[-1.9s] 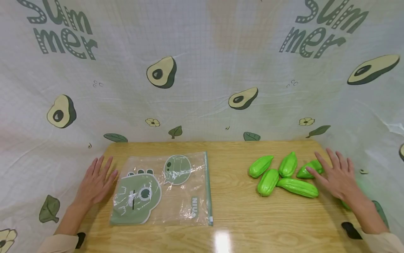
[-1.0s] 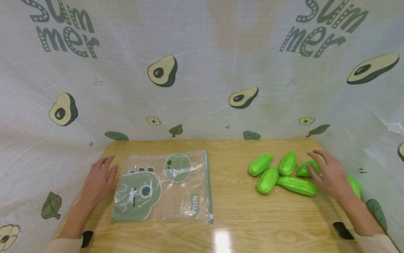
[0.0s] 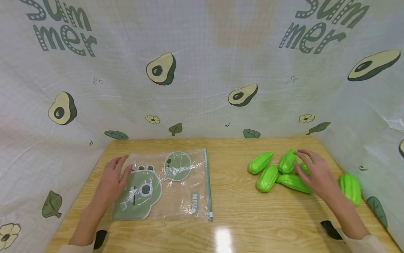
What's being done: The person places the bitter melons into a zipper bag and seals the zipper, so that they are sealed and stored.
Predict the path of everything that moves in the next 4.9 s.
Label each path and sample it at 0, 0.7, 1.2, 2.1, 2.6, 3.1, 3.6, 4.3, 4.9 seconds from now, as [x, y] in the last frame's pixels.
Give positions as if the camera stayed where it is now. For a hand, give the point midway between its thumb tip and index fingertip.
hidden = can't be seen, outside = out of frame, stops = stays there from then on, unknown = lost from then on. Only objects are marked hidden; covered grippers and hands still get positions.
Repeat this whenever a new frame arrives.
left hand: [128, 163] [141, 165] [151, 164] [169, 168] [176, 169] [184, 170] [191, 171] [201, 176] [206, 181]
right hand: [299, 161] [284, 161] [275, 163] [258, 167] [249, 169] [241, 170] [235, 172] [229, 173] [224, 176]

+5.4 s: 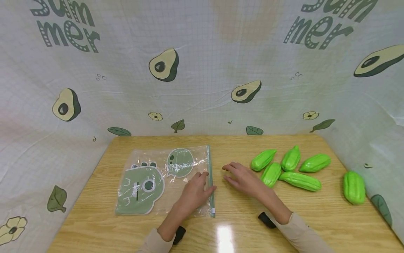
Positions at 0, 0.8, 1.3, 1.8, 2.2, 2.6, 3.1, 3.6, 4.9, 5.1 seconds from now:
clear zipper bag with green dinosaur print: [167, 181] [167, 182] [167, 182] [167, 181] [169, 181] [170, 180] [173, 178] [178, 174] [180, 170] [180, 170]

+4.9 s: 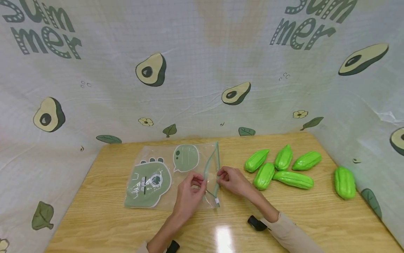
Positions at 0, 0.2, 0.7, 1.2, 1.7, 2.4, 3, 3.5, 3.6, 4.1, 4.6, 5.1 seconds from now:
right hand: [220, 181] [220, 180] [219, 180] [220, 177] [227, 176] [239, 174] [249, 176] [256, 180] [257, 181] [262, 184] [266, 184] [271, 184]

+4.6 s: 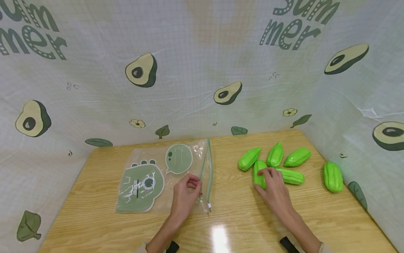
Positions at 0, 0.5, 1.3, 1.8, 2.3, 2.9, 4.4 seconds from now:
green bitter melon: [260, 174] [262, 175] [263, 175] [265, 174] [266, 172] [262, 170] [245, 167]
right hand: [259, 182] [263, 181] [267, 181] [270, 180] [272, 179] [268, 176] [252, 173]

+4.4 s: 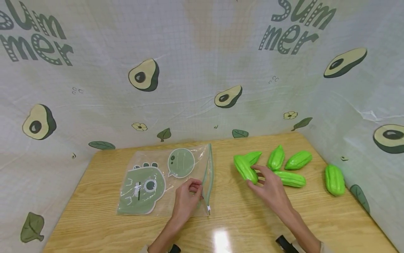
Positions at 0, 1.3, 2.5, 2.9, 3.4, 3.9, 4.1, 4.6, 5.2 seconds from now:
green bitter melon: [246, 169] [229, 171] [220, 173] [219, 173] [217, 172] [214, 171] [213, 171] [210, 170] [207, 170]
right hand: [252, 176] [235, 178] [225, 179] [224, 179] [222, 178] [219, 176] [218, 176] [215, 175] [213, 174]

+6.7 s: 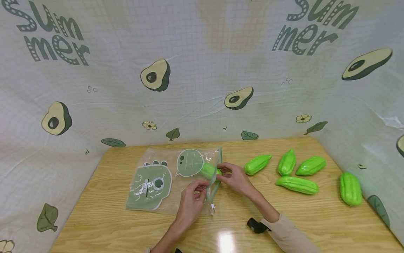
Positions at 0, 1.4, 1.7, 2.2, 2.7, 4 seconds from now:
green bitter melon: [208, 170] [203, 171] [201, 171] [199, 171] [197, 171] [200, 172]
right hand: [217, 174] [212, 175] [211, 175] [209, 175] [208, 176] [218, 174]

